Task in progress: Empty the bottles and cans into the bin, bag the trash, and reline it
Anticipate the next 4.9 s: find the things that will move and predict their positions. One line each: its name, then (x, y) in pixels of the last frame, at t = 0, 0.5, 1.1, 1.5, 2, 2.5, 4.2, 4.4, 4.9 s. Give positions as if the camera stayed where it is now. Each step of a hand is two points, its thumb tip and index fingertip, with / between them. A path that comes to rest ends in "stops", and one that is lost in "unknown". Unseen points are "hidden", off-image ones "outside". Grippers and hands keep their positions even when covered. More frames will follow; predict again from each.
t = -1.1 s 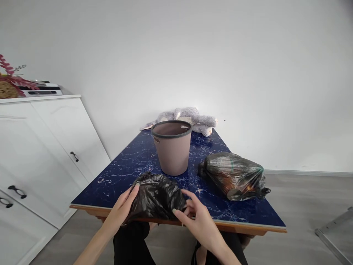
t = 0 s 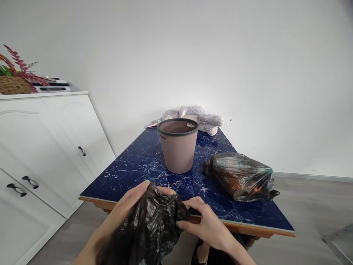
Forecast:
empty black plastic bin liner: (150, 227) (180, 207) (169, 210) (185, 198) (178, 190) (166, 194) hidden hidden hidden
mauve waste bin with dark rim: (178, 146) (178, 146) (178, 146) (178, 146) (178, 146) (178, 146) (175, 147) (180, 148) (173, 166)
left hand: (148, 181)/(163, 189) (136, 221)/(138, 206) (94, 175)/(93, 178) (101, 174)/(98, 170) (93, 161)/(95, 157) (137, 167)/(129, 143) (166, 134)/(162, 120) (169, 145)/(166, 124) (176, 172)/(182, 143)
right hand: (181, 221)/(179, 208) (229, 180)/(228, 180) (244, 227)/(217, 202) (263, 171)/(248, 157) (243, 159)/(243, 143) (180, 179)/(184, 189) unknown

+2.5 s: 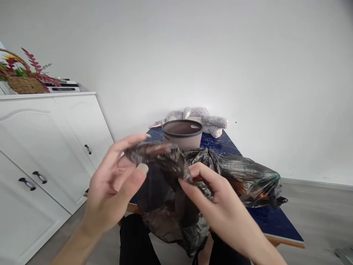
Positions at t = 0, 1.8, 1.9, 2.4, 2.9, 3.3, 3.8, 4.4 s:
empty black plastic bin liner: (172, 195) hidden hidden hidden (195, 152) (183, 139) (180, 138) (180, 138)
mauve waste bin with dark rim: (183, 137) (179, 147) (184, 149) (177, 167) (167, 167) (169, 172) stops
left hand: (143, 166)/(136, 143) (170, 135)/(167, 120) (173, 146)/(171, 125) (180, 173)/(188, 145) (152, 148)/(152, 127) (164, 132)/(177, 111) (166, 135)/(154, 144) (159, 135)/(161, 138)

